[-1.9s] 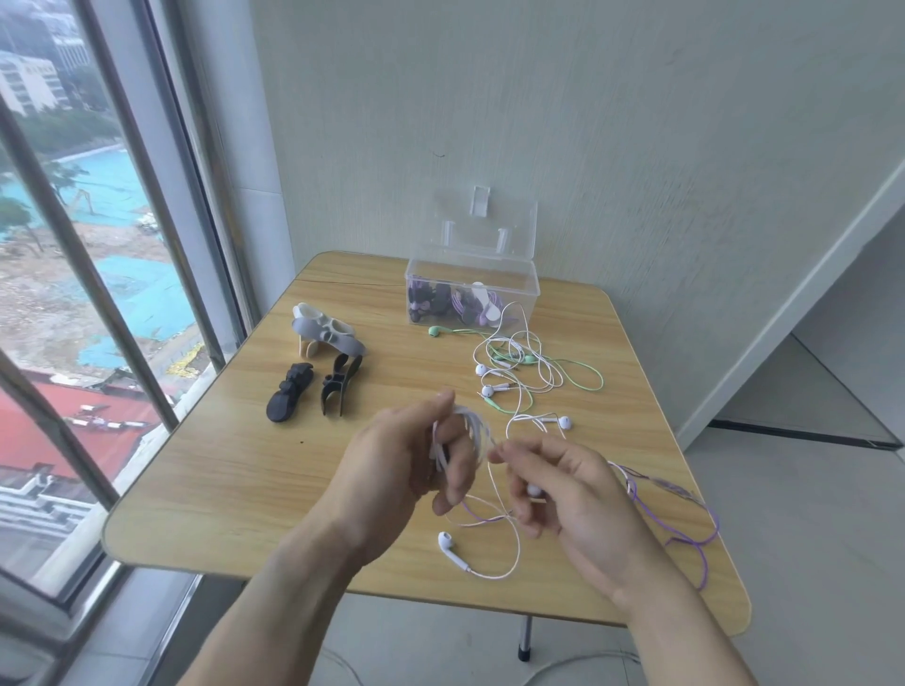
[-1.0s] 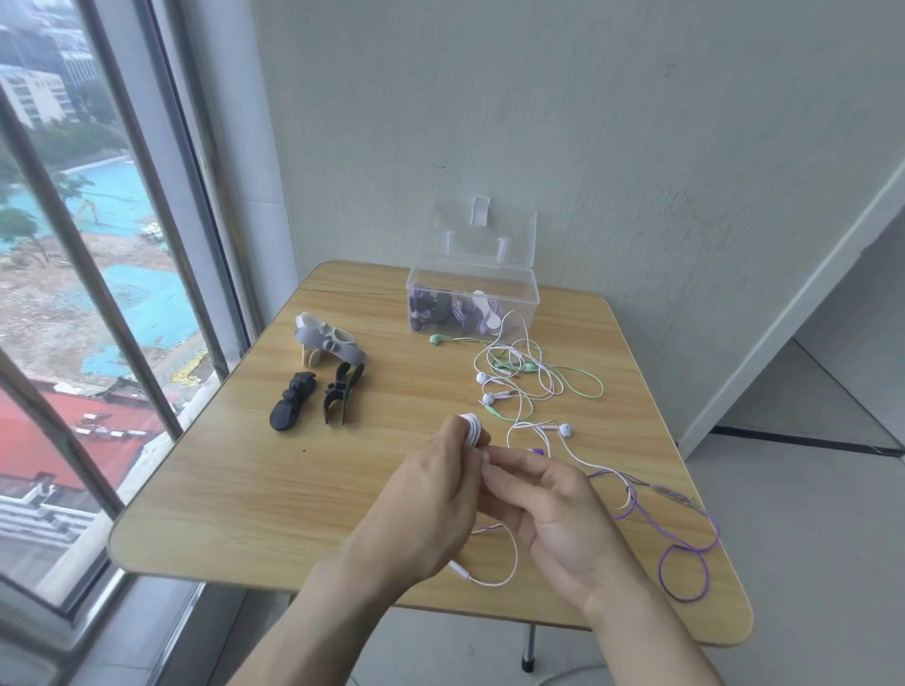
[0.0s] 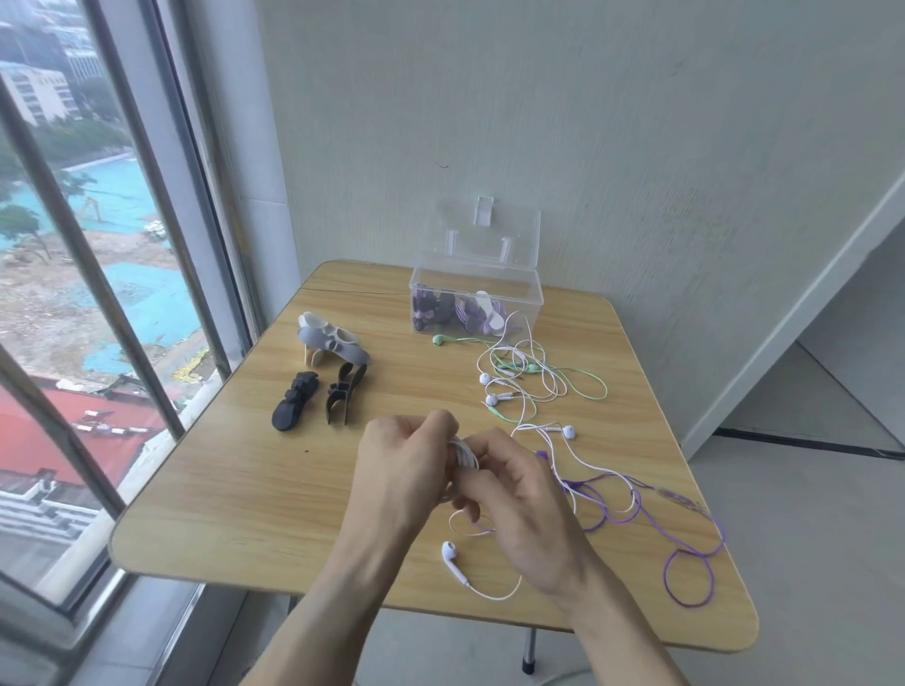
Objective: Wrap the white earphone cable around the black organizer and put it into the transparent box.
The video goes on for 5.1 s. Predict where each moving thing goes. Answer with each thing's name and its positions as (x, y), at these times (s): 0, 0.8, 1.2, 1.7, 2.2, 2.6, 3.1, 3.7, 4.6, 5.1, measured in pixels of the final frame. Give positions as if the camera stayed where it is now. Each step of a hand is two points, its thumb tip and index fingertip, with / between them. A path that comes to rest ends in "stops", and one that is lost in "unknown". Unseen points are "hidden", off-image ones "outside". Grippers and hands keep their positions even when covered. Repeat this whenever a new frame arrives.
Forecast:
white earphones: (464, 455) (439, 471) (487, 463) (499, 430) (570, 390) (582, 398) (551, 410) (599, 412) (548, 451) (551, 449)
black cable organizer: (344, 392) (344, 392) (344, 392) (344, 392) (357, 378) (358, 388) (440, 439) (447, 434) (471, 453) (490, 461)
left hand: (448, 426)/(444, 459) (431, 455)/(432, 441) (471, 424)/(467, 477) (494, 431)/(486, 454) (360, 399)/(348, 384) (329, 416)/(324, 379) (479, 443)/(470, 442) (486, 455)/(462, 459) (469, 404)/(481, 458) (512, 437)/(509, 465)
right hand: (452, 467)/(445, 475) (448, 469)/(446, 478) (490, 456)/(483, 470) (507, 425)/(491, 436) (587, 376)/(558, 387) (609, 387)/(572, 397) (558, 397)/(537, 398) (593, 392)/(566, 405) (526, 428)/(536, 475) (534, 424)/(537, 467)

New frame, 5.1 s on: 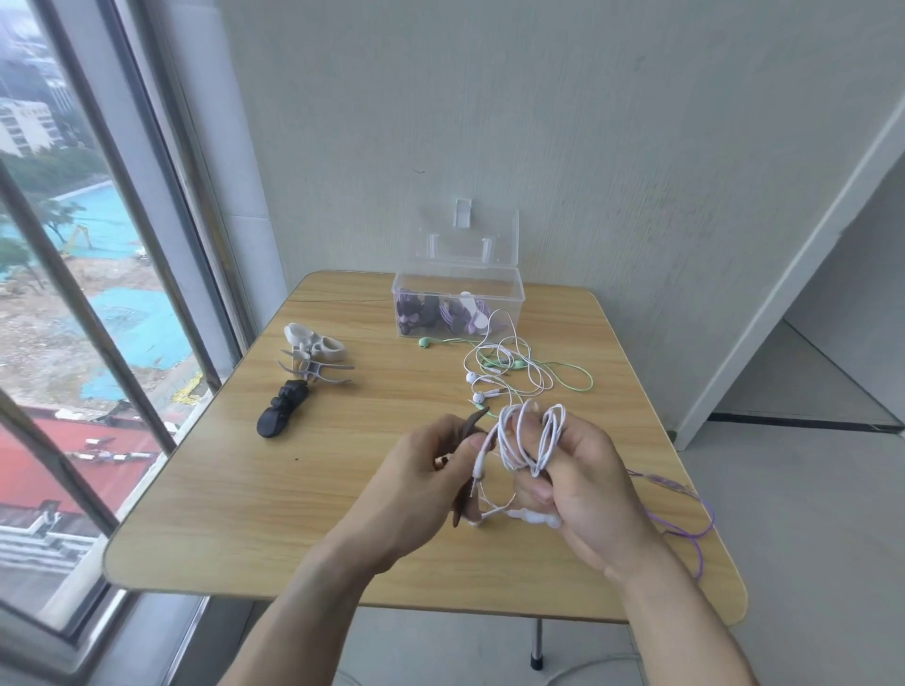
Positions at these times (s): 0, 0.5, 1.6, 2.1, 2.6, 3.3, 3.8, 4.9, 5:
white earphones: (527, 438) (526, 449) (509, 490) (503, 477) (501, 469) (504, 489) (522, 431) (467, 441) (466, 441)
black cable organizer: (465, 453) (473, 446) (482, 450) (481, 435) (481, 436) (481, 429) (482, 441) (445, 431) (446, 430)
left hand: (490, 430)/(491, 458) (480, 474)/(485, 458) (498, 446)/(503, 440) (494, 429)/(498, 424) (491, 428)/(496, 426) (504, 420)/(500, 421) (515, 429)/(510, 437) (444, 437)/(468, 421) (440, 437)/(466, 414)
right hand: (511, 416)/(514, 456) (511, 429)/(519, 470) (497, 464)/(502, 489) (491, 457)/(491, 457) (509, 434)/(488, 462) (481, 458)/(476, 470) (524, 432)/(529, 434) (470, 455)/(480, 447) (469, 459)/(474, 452)

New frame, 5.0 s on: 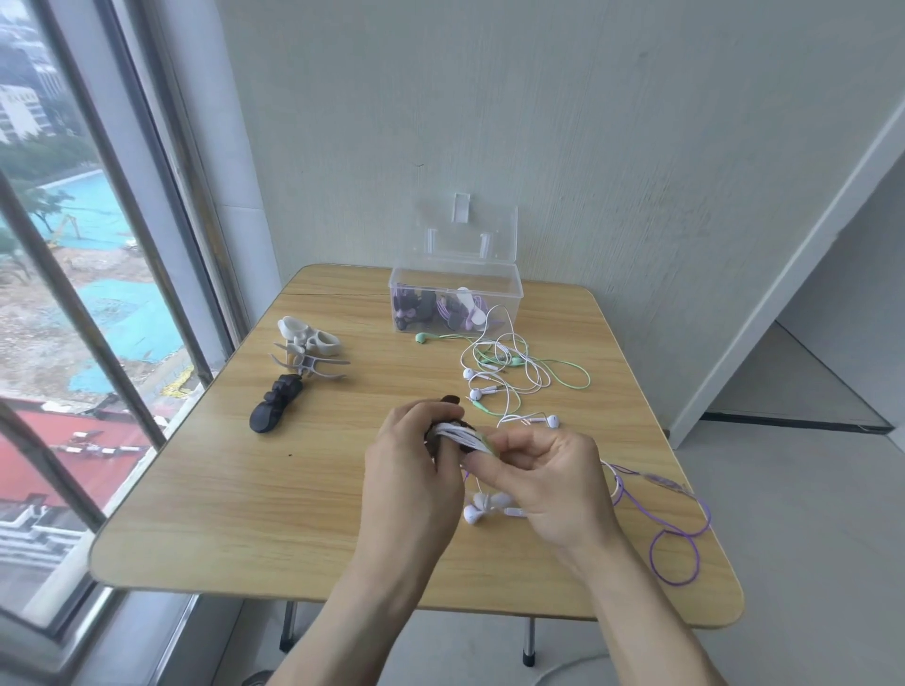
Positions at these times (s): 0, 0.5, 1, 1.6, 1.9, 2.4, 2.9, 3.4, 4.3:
white earphones: (464, 438) (461, 432) (474, 451) (452, 432) (436, 423) (442, 425) (486, 420) (492, 365) (494, 312)
black cable organizer: (445, 427) (449, 432) (478, 444) (455, 412) (430, 404) (437, 405) (484, 416) (489, 374) hidden
left hand: (438, 434)/(464, 411) (444, 432)/(470, 414) (469, 423)/(482, 441) (429, 405)/(457, 413) (405, 403)/(434, 406) (414, 404)/(434, 403) (461, 409)/(491, 410) (471, 387)/(460, 355) (454, 400)/(452, 414)
right hand: (467, 457)/(472, 449) (478, 454)/(485, 435) (490, 439)/(477, 428) (503, 415)/(491, 419) (449, 448)/(444, 449) (427, 461)/(424, 464) (458, 430)/(444, 463) (484, 381)/(485, 409) (490, 318)/(502, 319)

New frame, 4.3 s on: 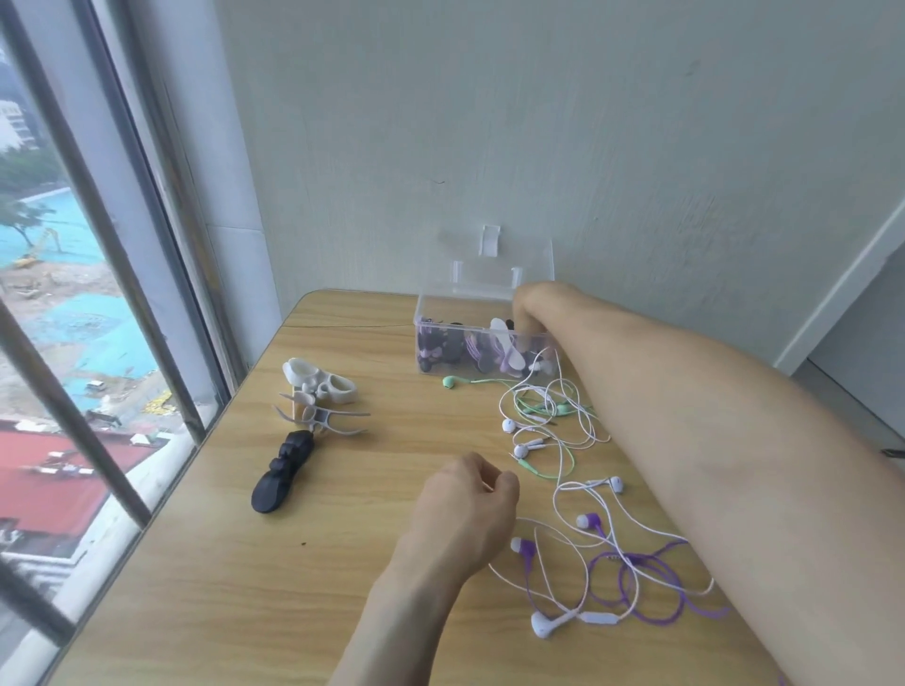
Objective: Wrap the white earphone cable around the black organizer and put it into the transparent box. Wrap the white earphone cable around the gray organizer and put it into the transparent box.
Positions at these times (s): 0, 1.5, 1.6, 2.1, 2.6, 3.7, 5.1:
white earphones: (580, 552) (585, 564) (584, 553) (594, 556) (590, 555) (591, 556) (557, 543)
purple earphones: (629, 577) (629, 577) (629, 577) (629, 577) (629, 577) (629, 577) (651, 615)
left hand: (506, 468)/(503, 485) (506, 502)/(494, 503) (496, 495)/(484, 495) (517, 505)/(496, 505) (511, 491)/(491, 505) (504, 517)/(497, 515) (525, 476)/(543, 497)
right hand: (527, 355)/(539, 356) (607, 489)/(591, 503) (620, 423)/(600, 420) (553, 306)/(548, 296) (566, 315)/(566, 312) (543, 284)/(530, 289) (583, 568)/(576, 527)

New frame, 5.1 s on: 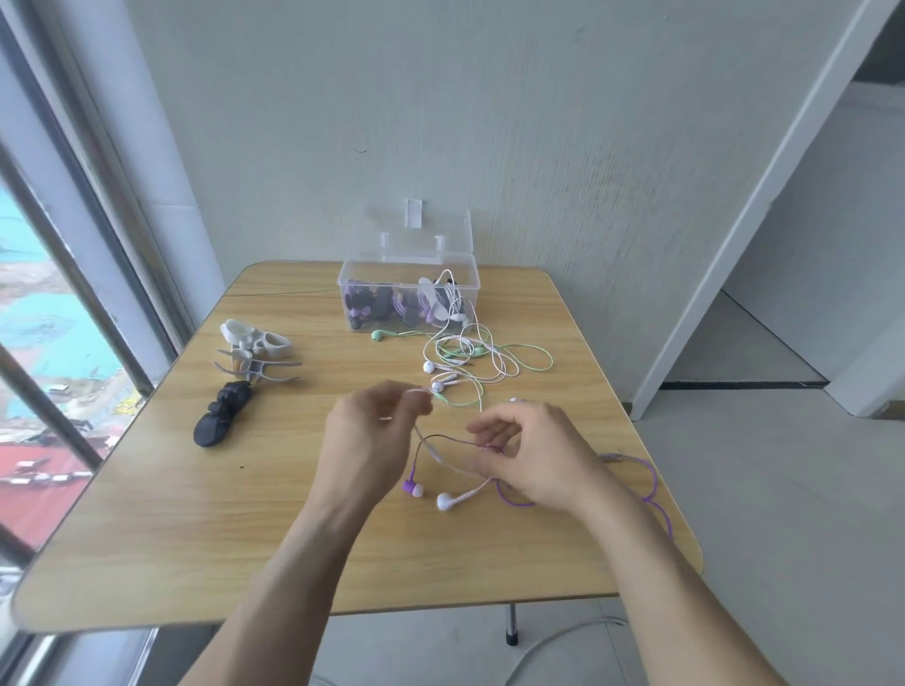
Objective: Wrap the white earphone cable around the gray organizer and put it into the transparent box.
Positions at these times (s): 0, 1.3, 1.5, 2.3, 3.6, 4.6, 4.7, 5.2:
white earphones: (450, 446) (446, 427) (472, 384) (499, 374) (526, 344) (517, 355) (529, 360) (584, 367)
purple earphones: (516, 488) (472, 498) (472, 498) (472, 498) (472, 498) (464, 514) (448, 514) (404, 496)
left hand: (417, 392)/(431, 406) (440, 434)/(457, 445) (373, 424)/(367, 441) (346, 366)/(336, 411) (403, 412)/(402, 426) (429, 411)/(401, 385) (425, 417)/(415, 424) (369, 425)/(379, 418)
right hand: (469, 461)/(465, 432) (433, 421)/(433, 426) (529, 333)/(515, 377) (435, 438)/(435, 426) (572, 301)/(515, 314) (526, 332)/(514, 349) (543, 337)/(529, 351) (615, 346)/(600, 348)

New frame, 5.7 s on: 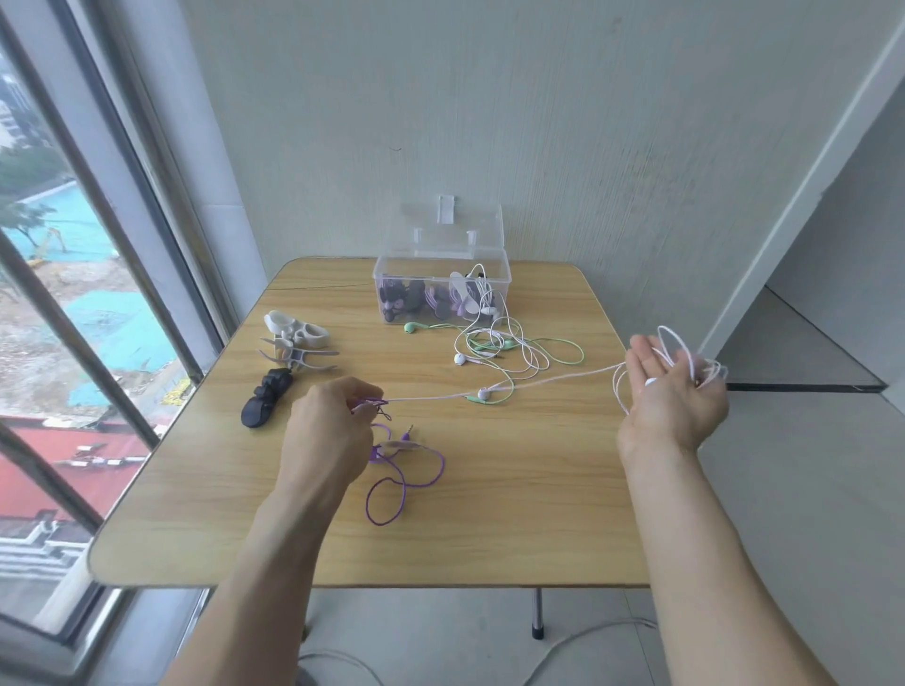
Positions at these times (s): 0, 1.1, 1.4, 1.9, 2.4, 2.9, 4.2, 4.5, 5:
white earphones: (658, 365) (482, 439) (539, 385) (522, 412) (521, 422) (567, 431) (591, 422) (590, 423) (519, 392)
purple earphones: (400, 467) (434, 499) (418, 475) (419, 419) stops
left hand: (368, 403)/(383, 392) (439, 435)/(454, 425) (410, 407)/(434, 399) (476, 394)/(483, 381) (452, 383)/(470, 412) (376, 357)/(402, 382) (364, 339)/(389, 324) (412, 389)/(434, 377) (441, 392)/(459, 414)
right hand: (673, 365)/(675, 355) (456, 436)/(492, 449) (540, 361)/(525, 368) (504, 364)/(487, 383) (495, 373)/(487, 395) (565, 455)/(604, 436) (428, 427)/(429, 454) (421, 435)/(436, 463) (483, 379)/(488, 387)

